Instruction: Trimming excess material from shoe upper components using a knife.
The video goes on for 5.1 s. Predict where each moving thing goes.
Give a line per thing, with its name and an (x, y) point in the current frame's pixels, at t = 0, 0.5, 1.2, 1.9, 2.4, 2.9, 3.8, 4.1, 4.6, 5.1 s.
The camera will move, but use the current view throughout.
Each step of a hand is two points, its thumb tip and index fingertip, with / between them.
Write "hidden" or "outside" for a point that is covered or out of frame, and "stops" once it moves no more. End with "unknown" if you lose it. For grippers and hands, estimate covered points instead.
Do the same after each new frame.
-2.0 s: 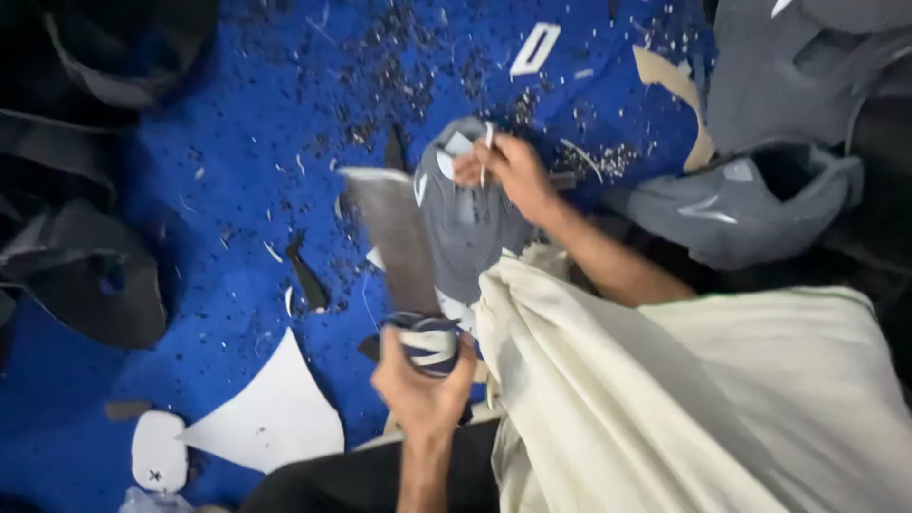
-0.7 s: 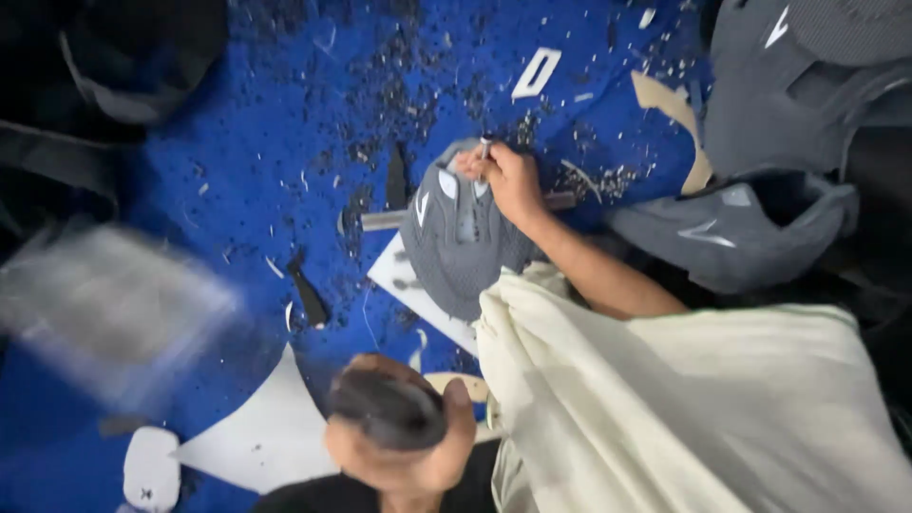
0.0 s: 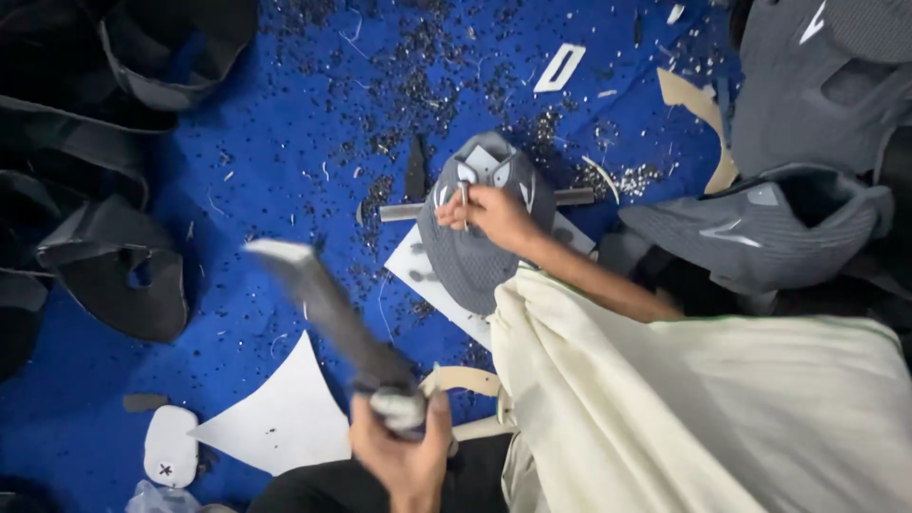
flat steel blade with taped handle: (346, 335) (434, 301) (335, 331) (392, 404) (369, 449) (428, 385) stops
thin metal hole punch: (465, 204) (457, 229) (459, 173) (464, 188) (471, 160) (572, 147) outside (631, 48) (594, 205) (532, 177)
gray knit shoe upper: hidden hidden hidden hidden hidden hidden outside outside (489, 229) (485, 186)
left hand: (443, 397)/(407, 388) (471, 350)/(439, 346) (449, 377)/(401, 366) (467, 341)/(429, 330) (457, 356)/(412, 334) (416, 402)/(381, 388) (392, 348)/(399, 340) (431, 349)/(407, 325) (439, 282)/(447, 240) (452, 233)/(461, 196)
right hand: (452, 212)/(447, 215) (470, 235)/(453, 221) (453, 170)/(449, 177) (462, 190)/(458, 192) (468, 163)/(458, 166) (559, 157)/(548, 146) outside outside (564, 208)/(571, 200) (552, 180)/(501, 151)

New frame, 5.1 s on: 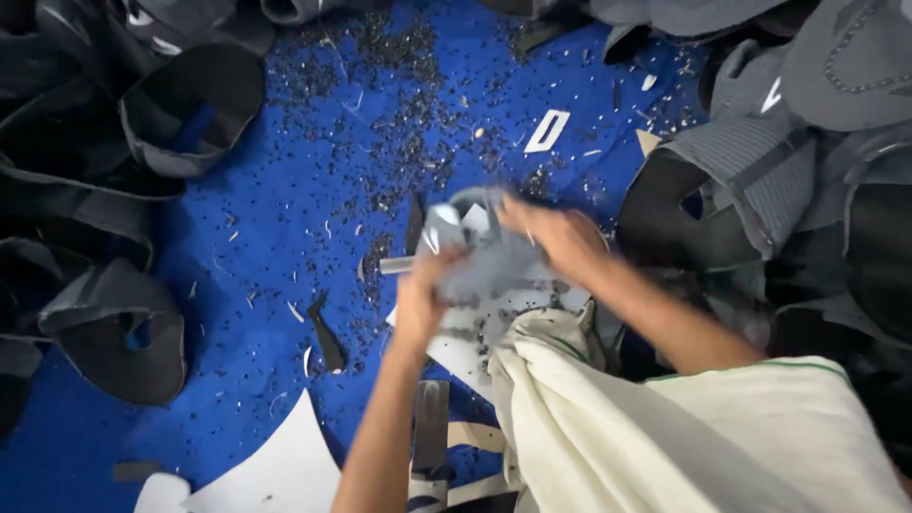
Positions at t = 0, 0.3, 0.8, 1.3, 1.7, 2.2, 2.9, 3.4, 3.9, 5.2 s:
flat steel blade with taped handle: (430, 442) (430, 442) (429, 446) (428, 448) (401, 463) outside (431, 399) (402, 458) (371, 505) outside
thin metal hole punch: (530, 237) (528, 246) (525, 260) (477, 269) (480, 306) (485, 247) (482, 261) (479, 252) (483, 221) (459, 254)
gray knit shoe upper: (484, 249) (472, 278) (464, 304) stops
left hand: (455, 293)/(463, 257) (457, 350)/(483, 311) (473, 418)/(462, 372) outside/(413, 471) (479, 421)/(453, 406) (457, 482)/(407, 473) (478, 398)/(445, 377) (473, 396)/(438, 381) (463, 413)/(443, 413) (426, 481)/(370, 483)
right hand: (550, 238)/(500, 213) (539, 326)/(506, 287) (515, 273)/(502, 264) (474, 274)/(471, 277) (487, 301)/(461, 293) (479, 256)/(476, 264) (486, 257)/(477, 261) (481, 253)/(471, 251) (483, 229)/(475, 232) (450, 254)/(447, 259)

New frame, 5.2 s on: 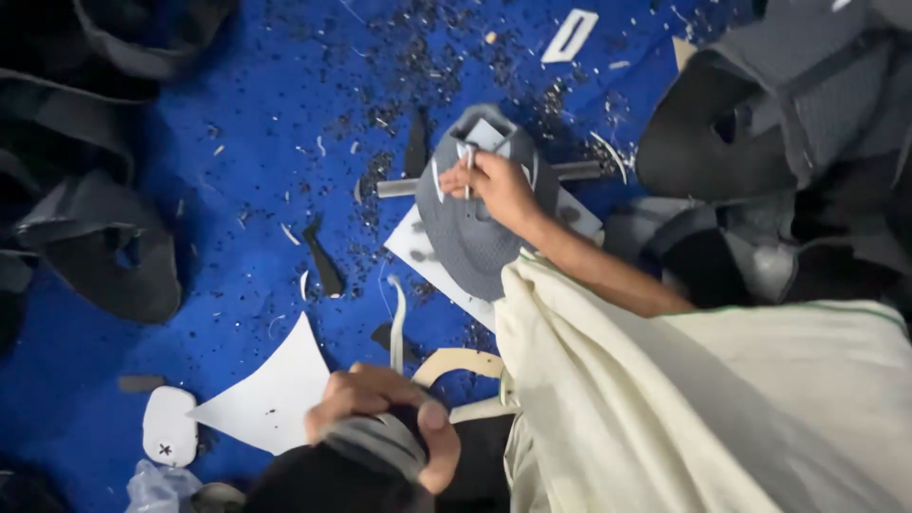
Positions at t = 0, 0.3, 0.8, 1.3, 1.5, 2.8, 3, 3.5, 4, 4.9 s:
flat steel blade with taped handle: (342, 477) (428, 275) (433, 270) (442, 266) (336, 289) (462, 370) (462, 370) (462, 370) (435, 360) (387, 340)
thin metal hole punch: (467, 171) (477, 171) (473, 155) (477, 151) (476, 131) (484, 263) (485, 284) hidden hidden (487, 191)
gray knit shoe upper: (755, 114) (755, 114) (755, 114) (755, 114) (755, 114) (694, 127) (460, 203) (485, 76) (487, 189) (479, 202)
left hand: (435, 396)/(376, 396) (466, 334)/(437, 325) (470, 329)/(440, 316) (475, 321)/(447, 311) (450, 350)/(407, 346) (385, 158)/(329, 101) (431, 228)/(391, 196) (411, 132)/(440, 83) (496, 306)/(502, 263) (455, 428)/(384, 374)
right hand: (458, 170)/(453, 175) (460, 173)/(454, 176) (459, 156)/(452, 161) (469, 155)/(458, 159) (467, 121)/(464, 131) (621, 178)/(637, 167) (485, 288)/(486, 272) (522, 80)/(502, 25) (544, 248)/(516, 222) (494, 200)/(481, 202)

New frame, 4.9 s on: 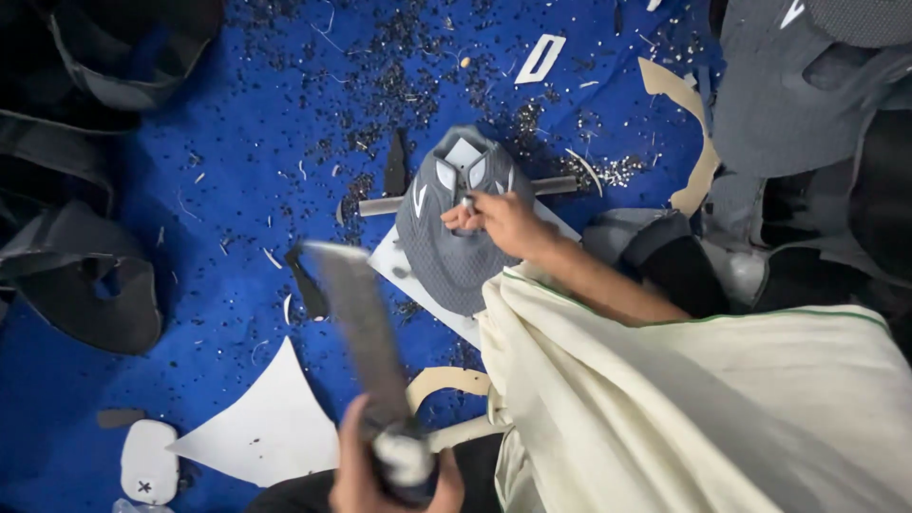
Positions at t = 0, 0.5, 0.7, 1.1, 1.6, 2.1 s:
flat steel blade with taped handle: (370, 363) (417, 306) (241, 406) (445, 282) (457, 263) (448, 256)
thin metal hole punch: (467, 208) (490, 167) (472, 193) (467, 208) hidden hidden
left hand: (441, 451)/(368, 398) (457, 369)/(430, 361) (434, 426)/(376, 398) (464, 345)/(439, 337) (471, 332)/(442, 321) (465, 322)/(435, 313)
right hand: (475, 216)/(462, 219) (473, 176)/(462, 184) (464, 192)/(458, 197) (467, 206)/(453, 202) (467, 194)/(452, 188) (463, 180)/(454, 178)

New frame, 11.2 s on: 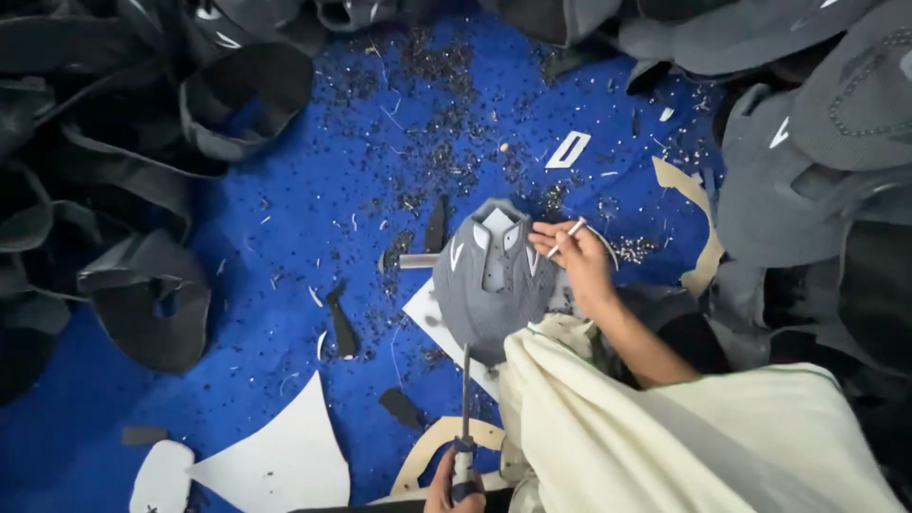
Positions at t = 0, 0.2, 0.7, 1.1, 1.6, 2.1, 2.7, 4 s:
flat steel blade with taped handle: (466, 420) (466, 419) (473, 425) (385, 381) (433, 353) (392, 484) (465, 319) (446, 324)
thin metal hole punch: (566, 238) (561, 238) (478, 258) (472, 262) (506, 214) (480, 261) (481, 261) (510, 210)
left hand: (475, 497)/(466, 448) (484, 491)/(478, 445) (495, 486)/(484, 464) (454, 467)/(404, 434) (463, 409)/(437, 404) (470, 398)/(432, 389) (471, 374)/(447, 371) (467, 397)/(436, 372)
right hand: (561, 229)/(549, 230) (556, 236)/(547, 233) (471, 260)/(464, 261) (473, 267)/(459, 262) (493, 224)/(488, 229) (477, 257)/(469, 259) (483, 254)/(473, 251) (506, 209)/(497, 209)

